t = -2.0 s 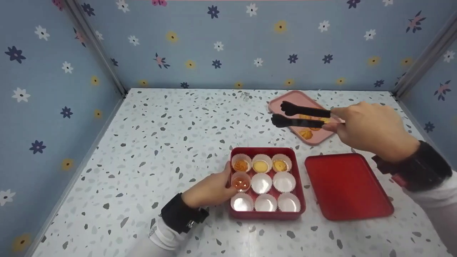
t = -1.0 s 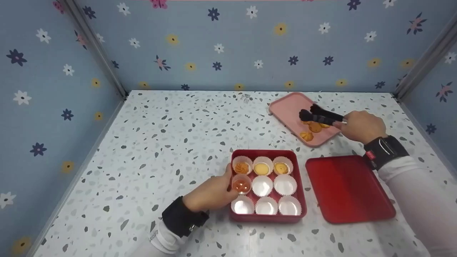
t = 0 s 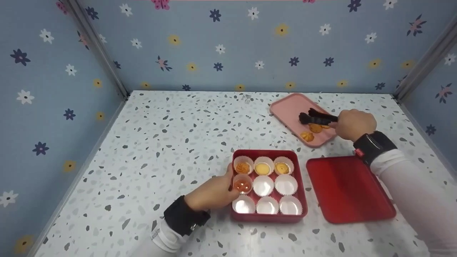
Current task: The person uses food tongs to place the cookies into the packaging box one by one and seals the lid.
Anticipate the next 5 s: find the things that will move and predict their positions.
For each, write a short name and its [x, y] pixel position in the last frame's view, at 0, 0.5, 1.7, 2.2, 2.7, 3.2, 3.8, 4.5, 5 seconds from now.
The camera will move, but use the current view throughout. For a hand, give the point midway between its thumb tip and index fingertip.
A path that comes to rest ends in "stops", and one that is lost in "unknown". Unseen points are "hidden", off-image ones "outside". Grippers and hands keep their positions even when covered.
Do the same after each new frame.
black food tongs: [323, 119] [324, 117] [302, 162] [287, 183] [286, 183] [281, 181] [282, 179] [297, 154] [337, 114]
round golden cookie: [306, 120] [306, 120] [272, 156] [260, 179] [260, 181] [257, 180] [261, 186] stops
right hand: [330, 125] [332, 124] [317, 168] [300, 184] [300, 187] [293, 179] [297, 180] [309, 155] [345, 118]

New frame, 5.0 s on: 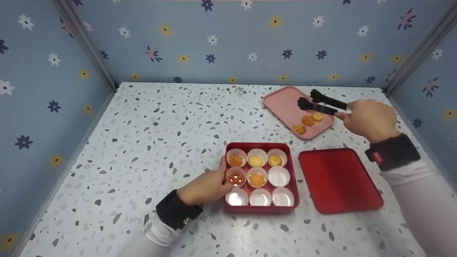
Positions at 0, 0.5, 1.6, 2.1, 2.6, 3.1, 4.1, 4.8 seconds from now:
black food tongs: [329, 107] [328, 109] [321, 109] [320, 109] [315, 138] [303, 168] [299, 171] [334, 119]
round golden cookie: [309, 108] [309, 108] [307, 105] [303, 104] [289, 136] [278, 170] [275, 177] [275, 180]
right hand: [337, 111] [334, 114] [326, 116] [328, 113] [328, 138] [321, 173] [317, 175] [350, 124]

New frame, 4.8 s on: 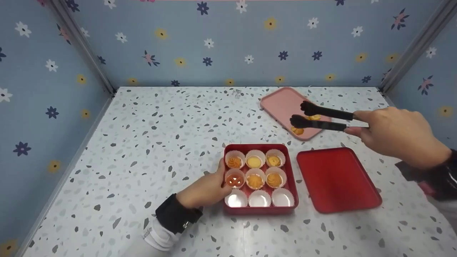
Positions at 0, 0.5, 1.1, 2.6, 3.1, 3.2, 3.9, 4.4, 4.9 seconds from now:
black food tongs: [331, 119] [331, 122] [319, 128] [317, 125] [306, 116] [307, 116] [306, 114] [306, 108] [303, 115]
swirled golden cookie: [297, 131] [297, 131] [297, 131] [297, 131] [297, 131] [297, 131] [290, 123] [287, 116] [273, 124]
right hand: [347, 123] [340, 126] [327, 131] [326, 126] [317, 104] [318, 102] [316, 103] [320, 100] [315, 107]

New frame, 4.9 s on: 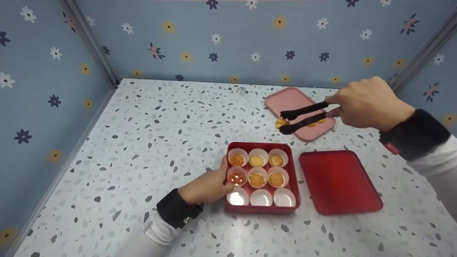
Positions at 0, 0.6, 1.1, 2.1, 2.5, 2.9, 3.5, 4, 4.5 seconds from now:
black food tongs: [309, 116] [271, 170] [262, 183] [257, 184] [274, 161] [320, 118] [332, 118] [331, 119] [328, 119]
swirled golden cookie: [281, 124] [243, 180] [236, 196] [239, 198] stops
right hand: [322, 108] [285, 158] [275, 172] [273, 170] [290, 150] [334, 114] [339, 118] [338, 118] [340, 122]

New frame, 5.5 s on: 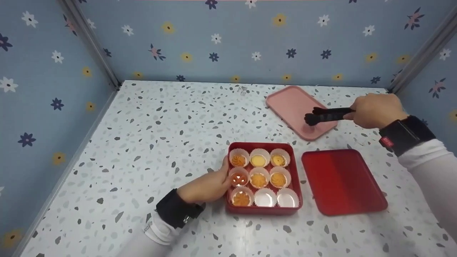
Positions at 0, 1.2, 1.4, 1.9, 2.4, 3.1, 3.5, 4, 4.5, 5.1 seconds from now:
black food tongs: [331, 115] [291, 184] [290, 189] [289, 193] [289, 190] [339, 121] [354, 115] [346, 118] [342, 117] [342, 115]
round orange-brown cookie: [312, 117] [265, 190] [265, 194] [265, 198] stops
right hand: [345, 118] [308, 181] [305, 184] [305, 188] [304, 186] [355, 124] [365, 117] [355, 124] stops

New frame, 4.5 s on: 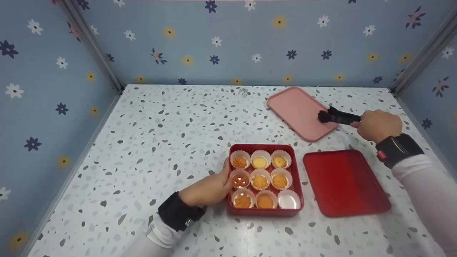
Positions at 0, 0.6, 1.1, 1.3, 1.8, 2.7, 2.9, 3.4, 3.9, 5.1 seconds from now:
black food tongs: [343, 118] [343, 116] [341, 119] [338, 116] [336, 112] [325, 140] [318, 154] [308, 187] [304, 192] [337, 118]
round yellow cookie: hidden hidden hidden hidden [319, 110] [292, 137] [285, 154] [286, 192] [286, 198] [287, 202]
right hand: [354, 125] [353, 122] [351, 122] [349, 118] [349, 116] [341, 139] [335, 154] [330, 187] [325, 190] [356, 119]

